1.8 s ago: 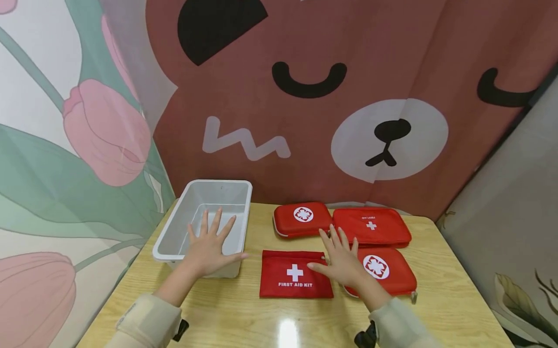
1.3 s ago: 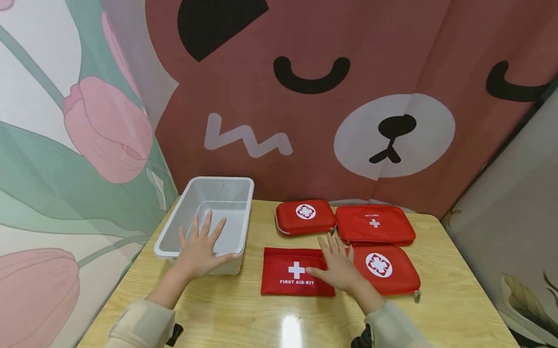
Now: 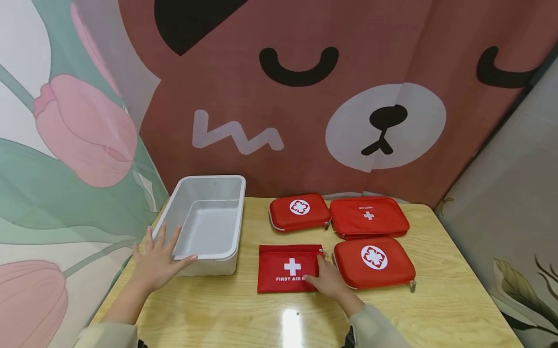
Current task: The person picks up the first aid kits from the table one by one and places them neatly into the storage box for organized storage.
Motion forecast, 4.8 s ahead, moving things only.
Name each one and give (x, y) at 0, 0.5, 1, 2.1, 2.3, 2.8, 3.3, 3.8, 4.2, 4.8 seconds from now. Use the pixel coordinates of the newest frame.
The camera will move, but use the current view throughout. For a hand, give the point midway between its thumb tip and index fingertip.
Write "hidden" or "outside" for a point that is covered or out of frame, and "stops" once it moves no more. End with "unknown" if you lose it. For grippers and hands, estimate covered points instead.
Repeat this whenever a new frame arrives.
flat red first aid kit zipper pouch: (292, 268) (292, 267) (288, 266) (289, 264) (287, 263) (286, 259) (287, 243) (286, 230) (281, 224) (274, 218)
left hand: (189, 241) (186, 241) (183, 243) (173, 243) (172, 241) (170, 242) stops
right hand: (314, 266) (320, 268) (319, 276) (323, 271) (323, 267) (322, 260) (325, 249) (324, 239) (320, 233) (313, 225)

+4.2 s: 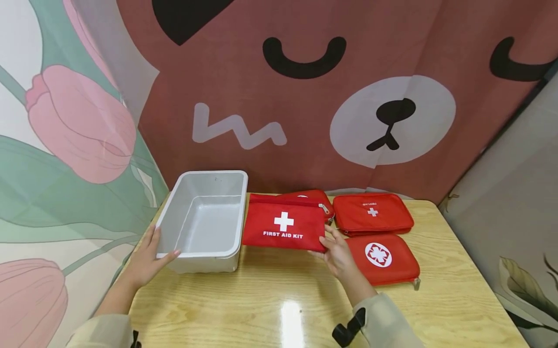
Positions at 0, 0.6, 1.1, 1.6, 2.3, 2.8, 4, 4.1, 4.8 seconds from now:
flat red first aid kit zipper pouch: (285, 222) (278, 217) (266, 211) (256, 209) (243, 209) (236, 212) (223, 215) (222, 216) (219, 219)
right hand: (324, 231) (317, 223) (306, 216) (297, 210) (282, 206) (275, 204) (255, 204) (253, 205) (245, 209)

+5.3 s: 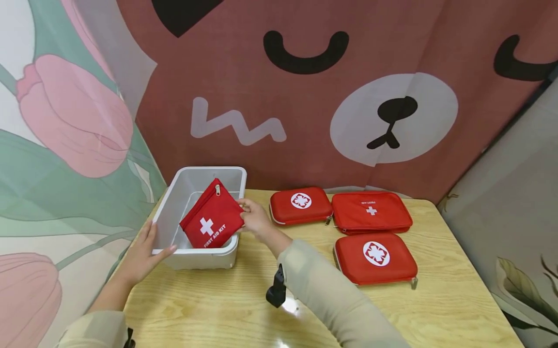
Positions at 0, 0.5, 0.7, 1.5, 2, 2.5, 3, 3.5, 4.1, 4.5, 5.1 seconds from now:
flat red first aid kit zipper pouch: (211, 217) (209, 218) (207, 218) (207, 230) (207, 231) (212, 226) stops
right hand: (239, 208) (238, 205) (236, 203) (226, 210) (224, 208) (228, 209) (231, 206) (236, 203) (238, 202) (241, 204) (270, 214)

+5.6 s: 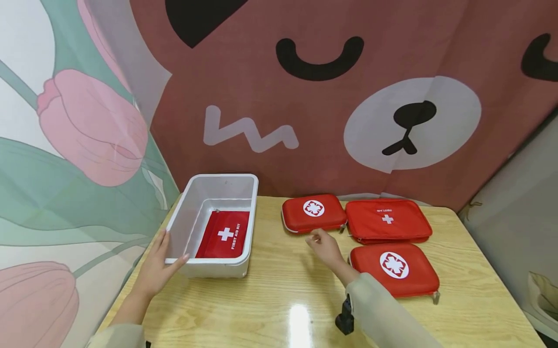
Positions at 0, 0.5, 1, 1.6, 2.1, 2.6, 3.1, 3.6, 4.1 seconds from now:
right hand: (311, 237) (348, 248) (378, 255) (409, 265) (434, 273) unknown

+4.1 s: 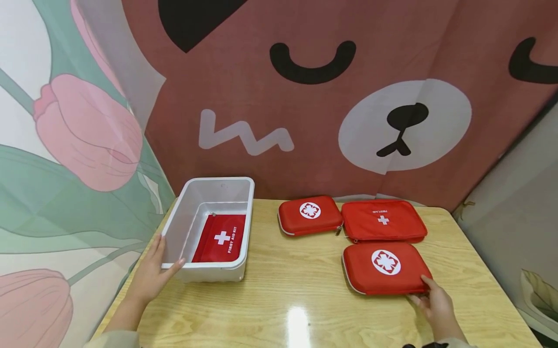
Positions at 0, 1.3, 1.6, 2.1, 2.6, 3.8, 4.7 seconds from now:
large red hard first aid case with round white logo: (385, 268) (365, 249) (359, 248) (351, 242) (341, 239) (321, 233) (305, 230)
right hand: (422, 273) (407, 254) (400, 251) (390, 245) (383, 242) (365, 233) (349, 229)

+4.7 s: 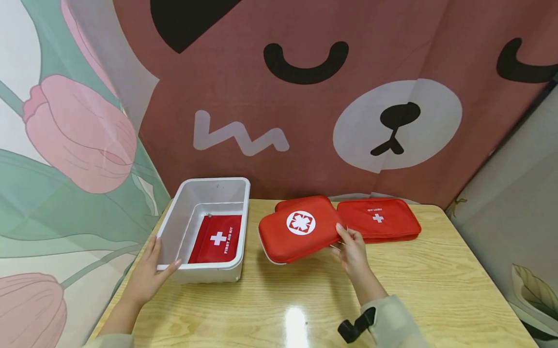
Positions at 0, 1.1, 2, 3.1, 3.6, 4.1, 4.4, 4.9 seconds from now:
large red hard first aid case with round white logo: (301, 229) (286, 226) (271, 225) (256, 220) (249, 219) (244, 217) (238, 217) (233, 216)
right hand: (344, 227) (329, 220) (315, 219) (299, 211) (290, 207) (286, 205) (280, 204) (272, 204)

